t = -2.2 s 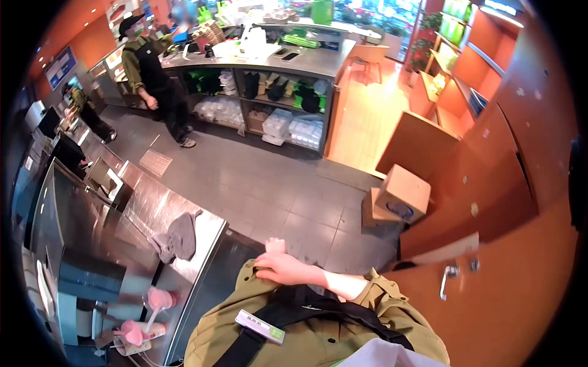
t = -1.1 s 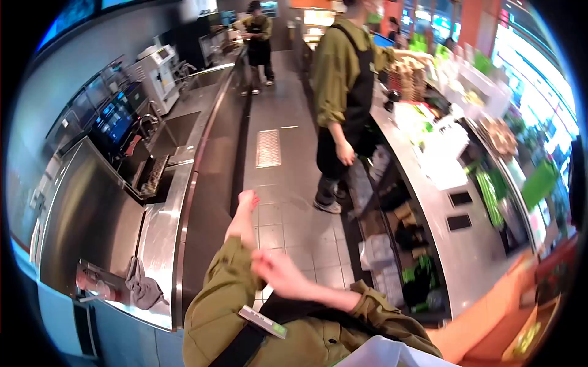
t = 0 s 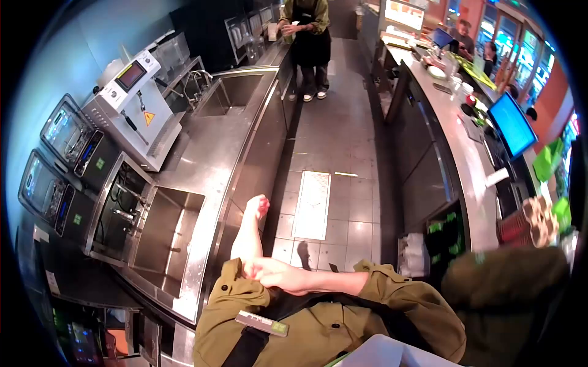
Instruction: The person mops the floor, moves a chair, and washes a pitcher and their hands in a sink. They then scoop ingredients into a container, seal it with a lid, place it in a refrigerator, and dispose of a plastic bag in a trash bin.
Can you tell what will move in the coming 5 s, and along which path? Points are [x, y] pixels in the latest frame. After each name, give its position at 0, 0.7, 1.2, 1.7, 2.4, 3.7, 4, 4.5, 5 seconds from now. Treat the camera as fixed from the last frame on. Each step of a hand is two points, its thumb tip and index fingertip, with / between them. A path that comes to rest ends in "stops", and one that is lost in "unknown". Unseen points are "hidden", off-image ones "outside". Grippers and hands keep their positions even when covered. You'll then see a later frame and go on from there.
left hand: [262, 196]/[263, 198] [355, 85]/[350, 87] [390, 92]/[386, 84] [392, 58]/[391, 60] [366, 29]/[363, 29] [333, 13]/[332, 13] [326, 19]/[324, 20] [303, 13]/[301, 14] [294, 16]/[292, 16]
right hand: [261, 278]/[253, 272] [376, 110]/[375, 113] [449, 105]/[450, 105] [410, 68]/[407, 68] [377, 24]/[376, 28] [340, 6]/[339, 8] [333, 14]/[333, 15] [315, 12]/[315, 13] [298, 14]/[296, 15]

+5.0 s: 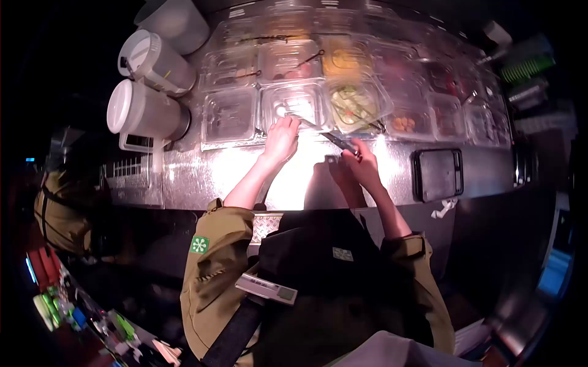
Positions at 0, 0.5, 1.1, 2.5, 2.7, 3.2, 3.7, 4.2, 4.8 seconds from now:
clear square pan lid: [446, 117] [446, 117] [446, 117] [446, 117] [446, 117] [471, 125] [474, 122] stops
metal tongs: [334, 139] [337, 105] [337, 123] [326, 108] [326, 108] hidden hidden hidden hidden
left hand: [293, 135]/[296, 123] [280, 127]/[283, 112] [281, 134]/[286, 120] [313, 142]/[305, 128] [328, 154]/[320, 146] [424, 161]/[422, 149] [423, 169]/[418, 162] [422, 175]/[414, 173] [399, 272]/[394, 275]
right hand: [345, 155]/[354, 140] [348, 115]/[347, 115] [349, 136]/[349, 134] [461, 177]/[455, 175] [487, 158]/[485, 155] [482, 128]/[480, 124] [482, 124]/[480, 118] [507, 133]/[508, 126] [474, 86]/[471, 74]

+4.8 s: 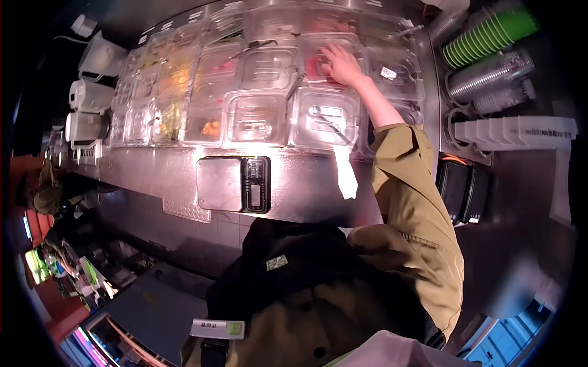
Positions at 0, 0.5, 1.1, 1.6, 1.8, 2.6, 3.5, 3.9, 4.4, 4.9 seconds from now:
white plastic tub: hidden hidden hidden [362, 188] [362, 188] [361, 169] [326, 267] [290, 323] [286, 255] [303, 236]
round white tub lid: hidden hidden hidden [363, 188] [363, 188] [361, 167] [324, 261] [291, 306] [289, 246] [305, 237]
steel refrigerator door: hidden hidden [304, 236] [364, 289] [375, 279] [387, 245] [374, 265] [340, 260] [330, 270] hidden
left hand: [224, 268]/[222, 269] [237, 267]/[235, 264] [208, 292]/[210, 293] [302, 260]/[302, 258] [322, 226]/[323, 225] [357, 168]/[357, 168] [310, 262]/[310, 256] [272, 302]/[268, 297] [270, 247]/[266, 242] [293, 179]/[308, 188]
right hand: [325, 66]/[325, 50] [317, 100]/[322, 93] [281, 233]/[284, 227] [347, 318]/[361, 319] [366, 318]/[380, 318] [393, 320]/[402, 316] [365, 319]/[361, 319] [280, 284]/[278, 277] [323, 237]/[327, 225] [315, 211]/[316, 203]

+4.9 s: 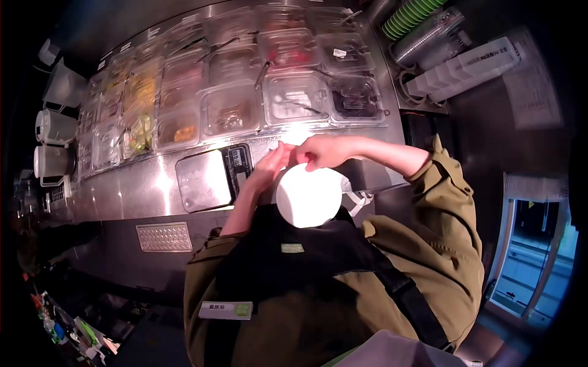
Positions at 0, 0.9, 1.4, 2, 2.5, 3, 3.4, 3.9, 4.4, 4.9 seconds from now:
white plastic tub: [309, 190] [320, 159] [316, 162] [339, 160] [321, 170] [324, 158] [320, 151] [302, 76] [301, 71] [303, 66]
round white tub lid: [309, 195] [322, 159] [381, 160] [361, 163] stops
clear square pan lid: [296, 96] [296, 96] [296, 96] [296, 96] [296, 96] [296, 96] [298, 96] [305, 111] [348, 144] [359, 145]
left hand: [281, 146]/[296, 154] [309, 128]/[323, 144] [310, 128]/[304, 143] [326, 167]/[332, 156] [313, 198]/[308, 199] [308, 186]/[300, 192] [287, 177]/[281, 180] [245, 109]/[238, 110] [273, 87]/[269, 66] [280, 89]/[279, 76]
right hand: [311, 169]/[309, 161] [334, 151]/[329, 142] [402, 157]/[401, 156] [350, 158]/[351, 146] [350, 191]/[342, 184] [327, 195]/[317, 187] [315, 108]/[312, 99] [311, 112]/[310, 104] [353, 147]/[350, 134] [362, 150]/[358, 139]

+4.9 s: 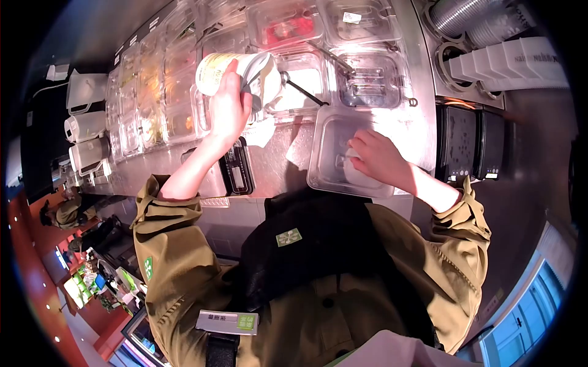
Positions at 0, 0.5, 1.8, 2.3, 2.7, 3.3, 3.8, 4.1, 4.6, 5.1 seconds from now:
white plastic tub: [239, 78] [240, 80] [263, 128] [253, 123] [249, 109] [233, 147] [247, 171] [240, 173] [244, 181] [246, 187]
clear square pan lid: [355, 154] [354, 149] [373, 72] [373, 72] [373, 72] [375, 82] [389, 91] [442, 123] [292, 82] [296, 84]
left hand: [243, 94]/[238, 80] [244, 90]/[237, 67] [215, 133]/[217, 132] [219, 121]/[216, 120] [217, 105]/[212, 106] [205, 165]/[202, 165] [227, 186]/[222, 186] [225, 191]/[221, 189] [231, 196]/[226, 199] [246, 172]/[229, 141]
right hand: [358, 161]/[354, 147] [358, 157]/[354, 143] [341, 102]/[342, 99] [338, 84]/[337, 85] [345, 94]/[344, 93] [376, 89]/[381, 84] [398, 99]/[400, 88] [452, 138]/[453, 117] [295, 94]/[289, 84] [345, 187]/[372, 148]

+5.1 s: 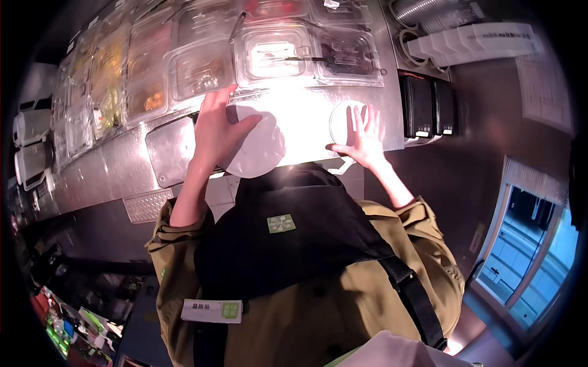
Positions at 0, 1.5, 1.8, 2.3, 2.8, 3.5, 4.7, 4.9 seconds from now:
white plastic tub: [254, 139] [234, 141] [231, 144] [250, 152] [288, 230] [303, 149] hidden hidden
round white tub lid: [352, 126] [258, 136] [248, 135] [246, 130] [274, 225] [299, 143] hidden hidden
steel refrigerator door: hidden hidden hidden [304, 166] [349, 193] [365, 218] [348, 195] [315, 194]
left hand: [257, 120]/[235, 88] [212, 130]/[212, 119] [214, 128]/[209, 116] [234, 169]/[237, 160] [271, 248]/[267, 231] [294, 155]/[295, 153] [241, 203]/[241, 202] [207, 201]/[206, 200]
right hand: [337, 145]/[361, 105] [241, 177]/[220, 131] [236, 170]/[226, 121] [271, 167]/[269, 159] [335, 233]/[332, 232] [383, 239]/[387, 235] [337, 240]/[338, 236] [306, 219]/[300, 212]

